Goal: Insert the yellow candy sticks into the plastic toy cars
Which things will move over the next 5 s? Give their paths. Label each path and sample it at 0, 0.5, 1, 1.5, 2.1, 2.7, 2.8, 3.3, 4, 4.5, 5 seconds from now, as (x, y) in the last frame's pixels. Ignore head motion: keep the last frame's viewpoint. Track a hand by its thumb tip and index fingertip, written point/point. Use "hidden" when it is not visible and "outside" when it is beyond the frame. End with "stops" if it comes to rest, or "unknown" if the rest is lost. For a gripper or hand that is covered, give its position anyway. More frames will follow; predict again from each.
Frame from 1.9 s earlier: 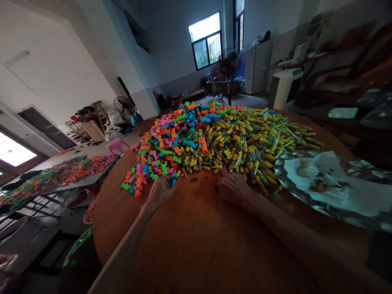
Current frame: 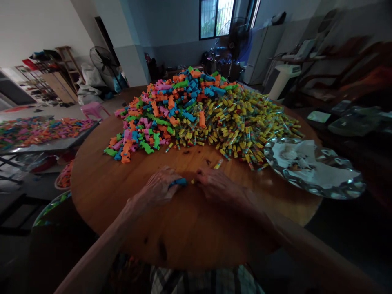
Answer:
blue toy car: (179, 182) (188, 187) (193, 192) (183, 186) (182, 191) (183, 189) (183, 189) (185, 189) (169, 195) hidden hidden
yellow candy stick: (194, 181) (201, 177) (209, 173) (218, 168) (218, 168) (218, 168) (218, 168) (218, 168) (218, 168) hidden hidden
yellow candy stick: (218, 165) (218, 165) (218, 165) (248, 175) (196, 186) (190, 188) (190, 188) (187, 189) (183, 191) hidden hidden
orange toy car: (126, 156) (126, 156) (126, 156) (126, 156) (126, 156) (126, 156) (126, 156) (126, 156) (126, 156) (126, 156) (136, 169)
left hand: (180, 184)/(184, 184) (185, 189)/(191, 191) (186, 191)/(201, 191) (179, 190)/(184, 185) (181, 192)/(183, 194) (180, 192)/(184, 195) (181, 192)/(185, 194) (177, 193)/(187, 187) (164, 200)/(170, 194) (119, 169)/(114, 173) (135, 174)/(128, 177)
right hand: (203, 185)/(197, 184) (196, 192)/(196, 189) (196, 198)/(199, 195) (249, 179)/(249, 175) (209, 193)/(201, 192) (203, 195)/(194, 192) (202, 196)/(194, 193) (203, 199)/(193, 193) (203, 186)/(200, 179) (216, 176)/(210, 174) (210, 186)/(200, 183)

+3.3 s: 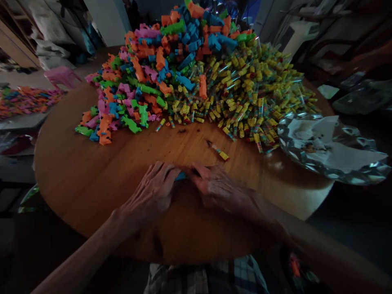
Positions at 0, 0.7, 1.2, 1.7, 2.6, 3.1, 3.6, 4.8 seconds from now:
blue toy car: (181, 176) (161, 184) hidden hidden hidden hidden hidden hidden
yellow candy stick: (219, 151) (219, 151) hidden hidden hidden hidden hidden (79, 192)
orange toy car: (105, 136) (105, 136) (105, 136) (118, 153) (162, 172) (173, 171) (176, 171) (70, 209)
left hand: (172, 181)/(183, 174) (155, 190)/(162, 183) (91, 154)/(87, 159) (116, 159)/(109, 162) (160, 175)/(164, 172) (167, 173)/(173, 173) (165, 172)/(175, 173) (81, 201)/(79, 193)
right hand: (202, 187)/(190, 180) (203, 173)/(199, 165) (216, 159)/(209, 157) (211, 172)/(199, 168) (195, 183)/(189, 180) (193, 176)/(186, 176) (194, 180)/(188, 179) (224, 145)/(216, 154)

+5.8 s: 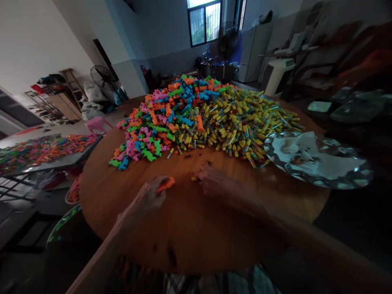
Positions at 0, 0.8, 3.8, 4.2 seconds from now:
orange toy car: (167, 185) (177, 181) hidden hidden
blue toy car: (124, 163) (124, 163) (147, 182) (161, 181)
left hand: (161, 188)/(168, 179) (175, 185)/(181, 184) (140, 188)/(147, 176) (161, 184)/(165, 179)

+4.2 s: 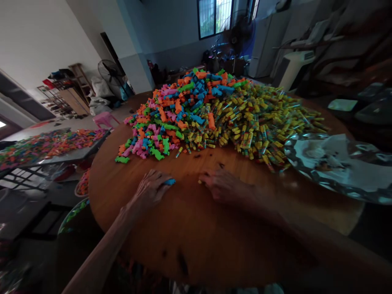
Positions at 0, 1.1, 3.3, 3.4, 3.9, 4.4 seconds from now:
blue toy car: (170, 182) (187, 179) hidden hidden hidden hidden
green toy car: hidden hidden (202, 165) (205, 165) (209, 164) (213, 162)
left hand: (169, 185)/(173, 180) (185, 185)/(190, 182) (164, 169)/(162, 163) (164, 169)/(162, 163) (183, 182)/(183, 172) (209, 167)/(212, 164)
right hand: (213, 186)/(204, 185) (203, 191)/(197, 190) (199, 185)/(200, 175) (200, 188)/(200, 178) (251, 143)/(252, 140) (247, 157)/(241, 151)

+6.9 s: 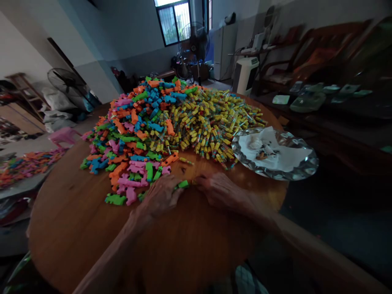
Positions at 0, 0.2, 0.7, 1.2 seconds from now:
left hand: (181, 188)/(183, 187) (180, 189)/(184, 188) (179, 189)/(182, 190) (174, 191)/(182, 190)

